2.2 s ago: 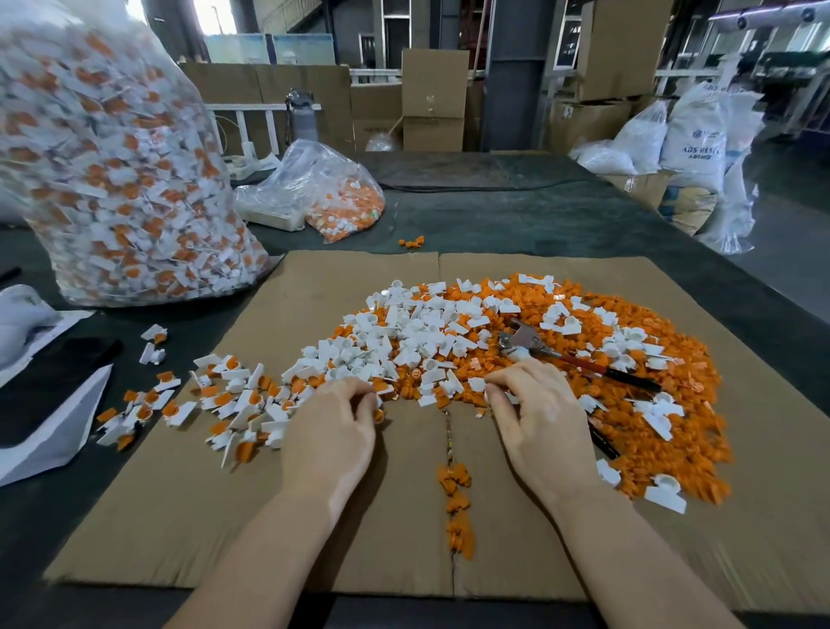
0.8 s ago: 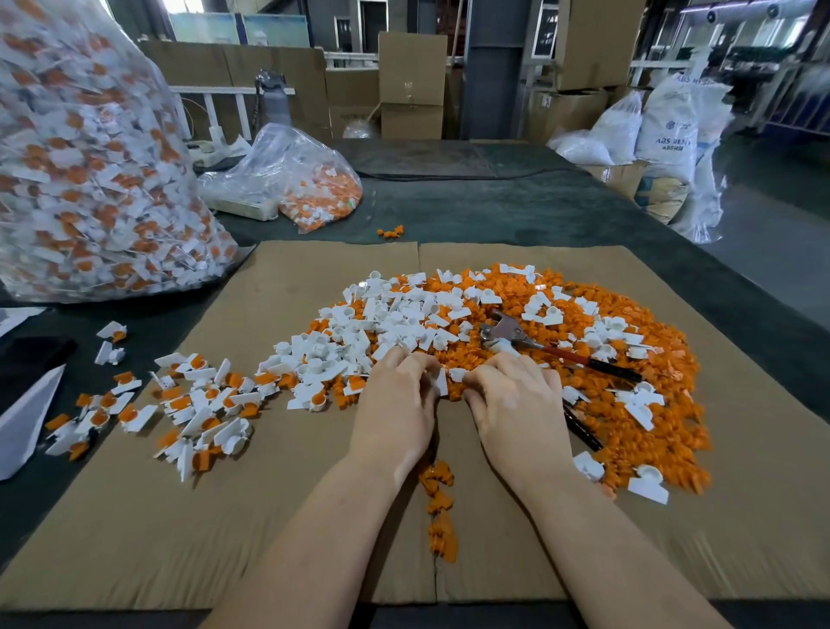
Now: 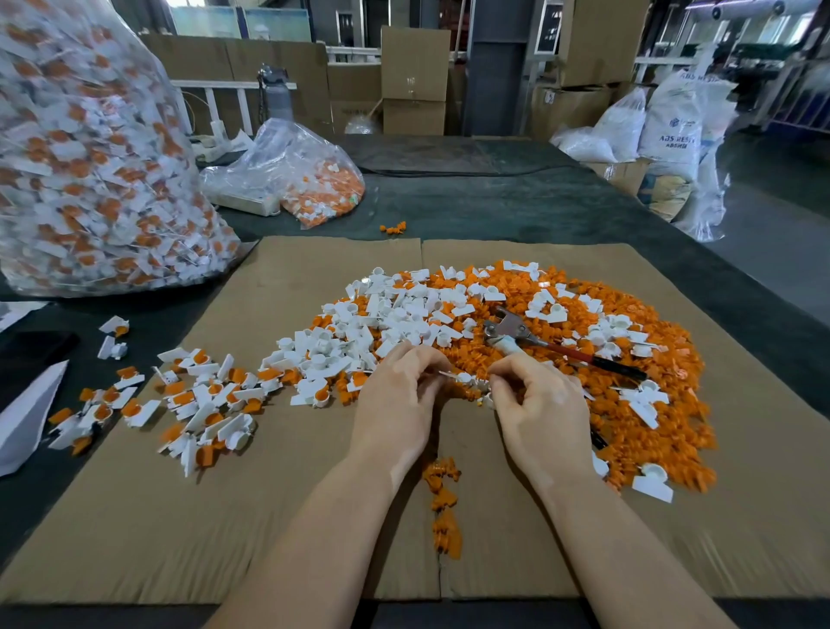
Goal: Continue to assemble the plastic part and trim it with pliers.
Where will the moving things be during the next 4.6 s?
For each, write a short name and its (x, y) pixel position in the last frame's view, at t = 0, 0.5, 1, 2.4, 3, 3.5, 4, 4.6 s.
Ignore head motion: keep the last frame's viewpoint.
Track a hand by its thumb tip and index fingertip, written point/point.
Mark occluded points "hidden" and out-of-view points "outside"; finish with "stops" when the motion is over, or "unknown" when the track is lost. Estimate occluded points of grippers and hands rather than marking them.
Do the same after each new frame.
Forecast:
left hand: (442, 367)/(451, 361) (445, 368)/(457, 365) (459, 382)/(460, 375) (461, 380)/(464, 387) (465, 380)/(467, 389) (450, 368)/(455, 370) stops
right hand: (494, 375)/(486, 376) (498, 371)/(490, 371) (494, 373)/(487, 369) (474, 391)/(483, 398) (473, 390)/(482, 400) (464, 389)/(459, 356) (463, 386)/(457, 367) (533, 373)/(559, 341)

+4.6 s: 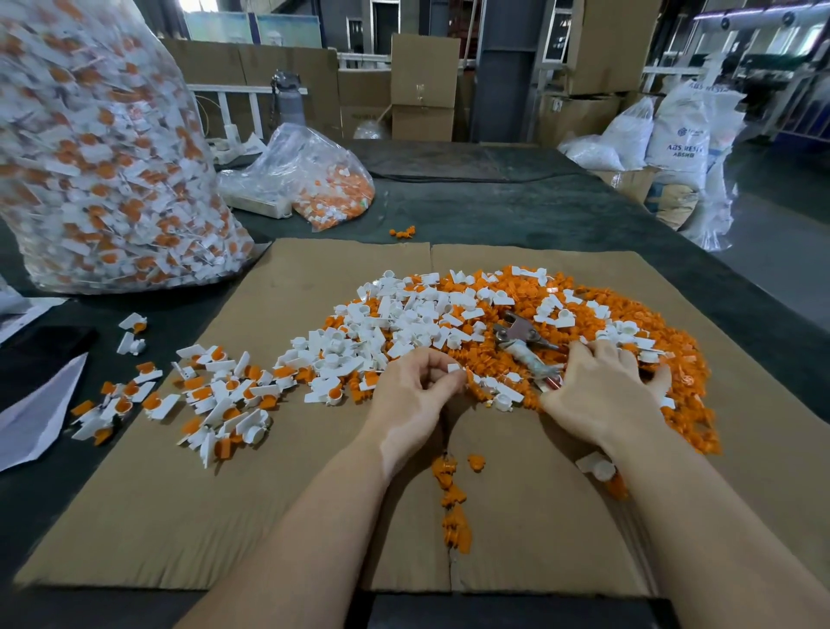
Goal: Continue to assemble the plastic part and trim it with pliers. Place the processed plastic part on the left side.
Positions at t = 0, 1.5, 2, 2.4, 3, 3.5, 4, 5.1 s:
pliers with red and black handles: (546, 367) (502, 373) (544, 366) (548, 358) stops
white plastic clip: (455, 370) (432, 328) (454, 370) (459, 391) (297, 346) hidden hidden hidden
white plastic clip: hidden hidden hidden hidden (423, 390) (425, 390) (472, 380) (470, 376)
left hand: (464, 369)/(464, 374) (433, 323)/(438, 330) (450, 358)/(455, 348) (457, 368)/(463, 376) (287, 342)/(290, 340) (416, 363)/(425, 352) (470, 377)/(470, 364) (472, 375)/(485, 344)
right hand: (541, 376)/(567, 345) (470, 368)/(509, 394) (513, 366)/(555, 348) (466, 397)/(466, 388) (483, 386)/(484, 383) (502, 392)/(501, 386) (489, 400)/(495, 398) (499, 381)/(497, 377)

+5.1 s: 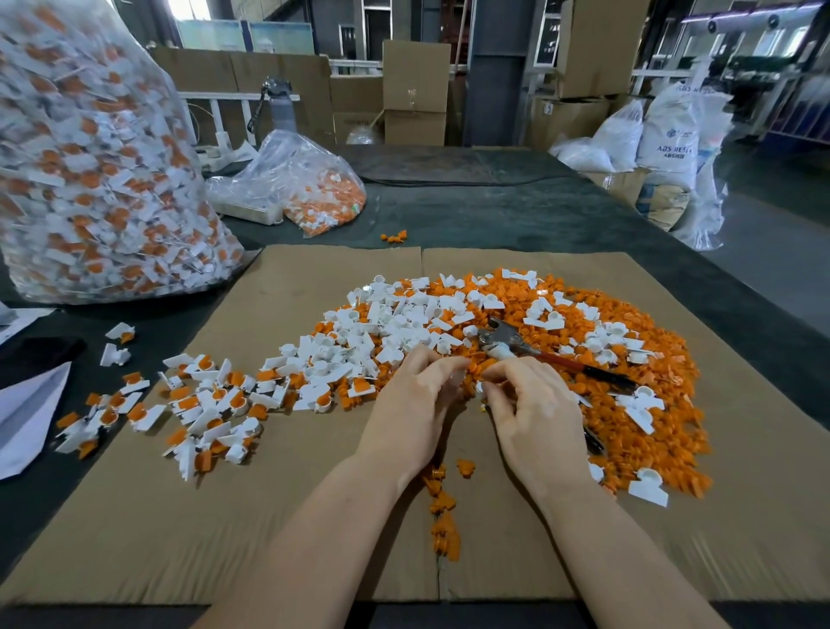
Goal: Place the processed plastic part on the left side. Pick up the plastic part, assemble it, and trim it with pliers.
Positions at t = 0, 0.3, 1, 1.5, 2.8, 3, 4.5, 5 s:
pliers with red and black handles: (536, 358) (536, 358) (536, 358) (536, 358) (536, 358) (536, 358) (496, 380) (496, 381)
white plastic clip: (459, 380) (459, 379) (453, 374) (459, 381) (454, 381) (454, 382) (428, 332) (427, 339)
left hand: (461, 380)/(474, 348) (460, 379)/(459, 369) (453, 380)/(453, 377) (460, 386)/(461, 387) (455, 382)/(461, 368) (457, 380)/(463, 366) (428, 336)/(425, 329) (428, 342)/(427, 334)
right hand: (488, 385)/(486, 381) (484, 383)/(481, 379) (471, 382)/(482, 396) (468, 396)/(486, 410) (464, 392)/(458, 371) (463, 391)/(458, 371) (488, 387)/(494, 415) (470, 379)/(497, 405)

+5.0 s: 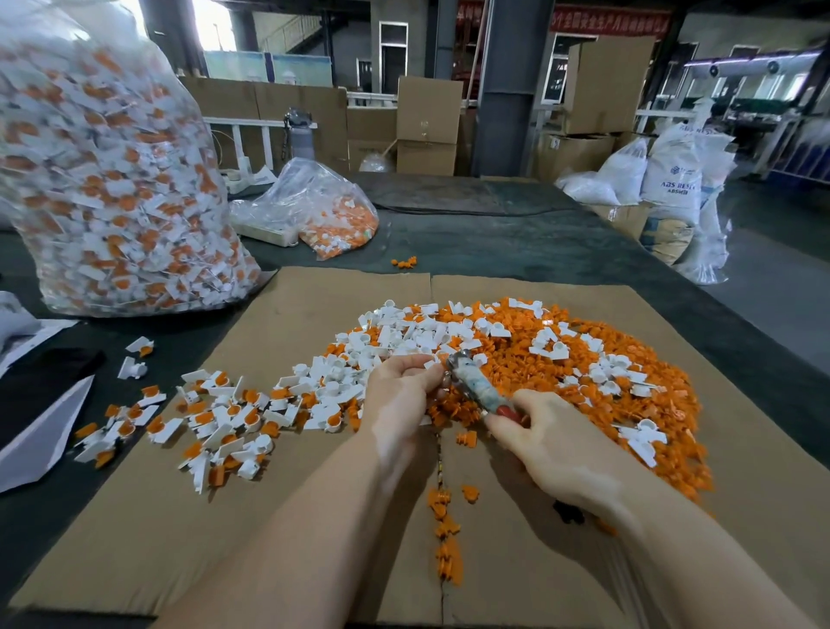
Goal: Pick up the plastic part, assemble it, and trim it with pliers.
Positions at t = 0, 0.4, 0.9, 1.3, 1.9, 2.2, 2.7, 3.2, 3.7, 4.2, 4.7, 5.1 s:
pliers with red and black handles: (502, 409) (532, 391) (539, 389) stops
white plastic clip: (436, 364) (449, 388) (454, 405) (446, 404) hidden hidden hidden hidden hidden hidden hidden hidden
white plastic clip: hidden hidden hidden hidden (418, 421) (421, 421) (457, 404) stops
left hand: (437, 367)/(435, 359) (443, 383)/(457, 370) (446, 388)/(454, 387) (439, 389)/(449, 386) (338, 387)/(339, 381) (419, 392)/(409, 378) (461, 399)/(460, 386) (455, 389)/(468, 413) (456, 398)/(458, 398) (459, 403)/(466, 407) (454, 401)/(456, 400) (462, 404)/(457, 403)
right hand: (477, 405)/(503, 432) (513, 389)/(549, 378) (469, 408)/(464, 391) (472, 403)/(474, 404) (476, 429)/(471, 424) (467, 439)/(468, 433) (477, 425)/(472, 422) (486, 410)/(478, 402) (472, 412)/(481, 423) (466, 417)/(475, 431) (468, 420)/(463, 395) (465, 418)/(467, 392)

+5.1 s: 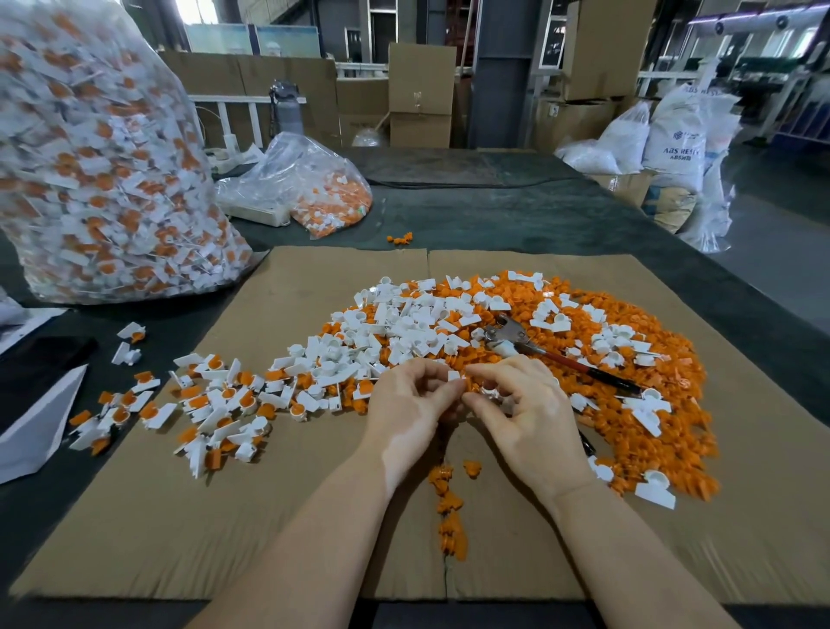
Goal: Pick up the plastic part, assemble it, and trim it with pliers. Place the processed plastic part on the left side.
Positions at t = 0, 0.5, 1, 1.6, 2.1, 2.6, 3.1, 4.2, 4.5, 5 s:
pliers with red and black handles: (539, 361) (538, 371) (514, 365) (497, 374) (512, 369) (537, 364) (545, 365) stops
white plastic clip: (455, 377) (452, 371) (443, 337) (434, 335) (425, 349) (444, 369) (448, 384) hidden hidden hidden
left hand: (461, 379)/(457, 379) (456, 373)/(454, 376) (443, 336)/(442, 340) (434, 337)/(432, 340) (430, 348)/(431, 349) (441, 363)/(447, 365) (444, 370)/(453, 374) (416, 367)/(435, 342) (427, 373)/(442, 356) (448, 363)/(451, 356)
right hand: (465, 393)/(466, 366) (526, 382)/(563, 358) (503, 363)/(510, 396) (476, 366)/(507, 401) (490, 371)/(508, 380) (514, 363)/(544, 336) (463, 388)/(463, 386) (458, 407)/(464, 399) (465, 401)/(466, 392) (477, 385)/(480, 385)

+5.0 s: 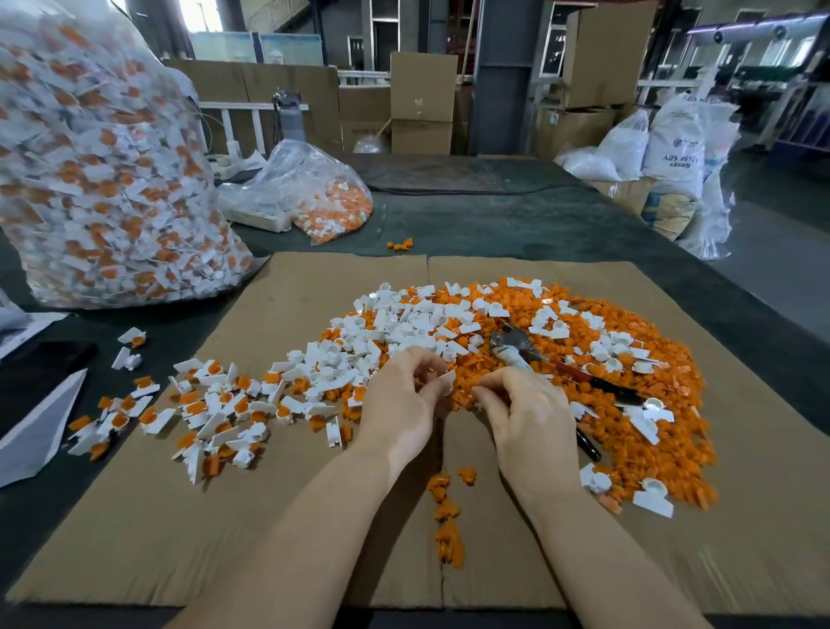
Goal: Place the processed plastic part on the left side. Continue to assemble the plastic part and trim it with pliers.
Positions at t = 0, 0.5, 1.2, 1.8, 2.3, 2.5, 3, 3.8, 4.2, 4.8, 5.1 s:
pliers with red and black handles: (543, 372) (543, 372) (543, 372) (543, 372) (543, 372) (539, 368) (536, 369) (488, 376) (486, 378) (516, 377) (537, 378)
white plastic clip: (447, 379) (457, 384) (450, 384) (450, 386) (450, 386) (450, 382) (448, 376) (427, 338) (427, 337) (431, 366) (439, 380)
left hand: (447, 370)/(450, 363) (452, 387)/(457, 380) (447, 387)/(461, 369) (456, 386)/(461, 373) (457, 385)/(461, 373) (451, 382)/(456, 370) (450, 376)/(455, 363) (425, 340)/(424, 331) (427, 340)/(422, 330) (424, 362)/(430, 345) (431, 372)/(436, 366)
right hand: (475, 392)/(478, 392) (471, 397)/(485, 416) (465, 400)/(461, 376) (466, 400)/(462, 380) (463, 400)/(465, 376) (520, 362)/(536, 344) (530, 373)/(567, 361) (485, 378)/(497, 408) (461, 364)/(485, 399) (492, 374)/(519, 372) (513, 375)/(552, 360)

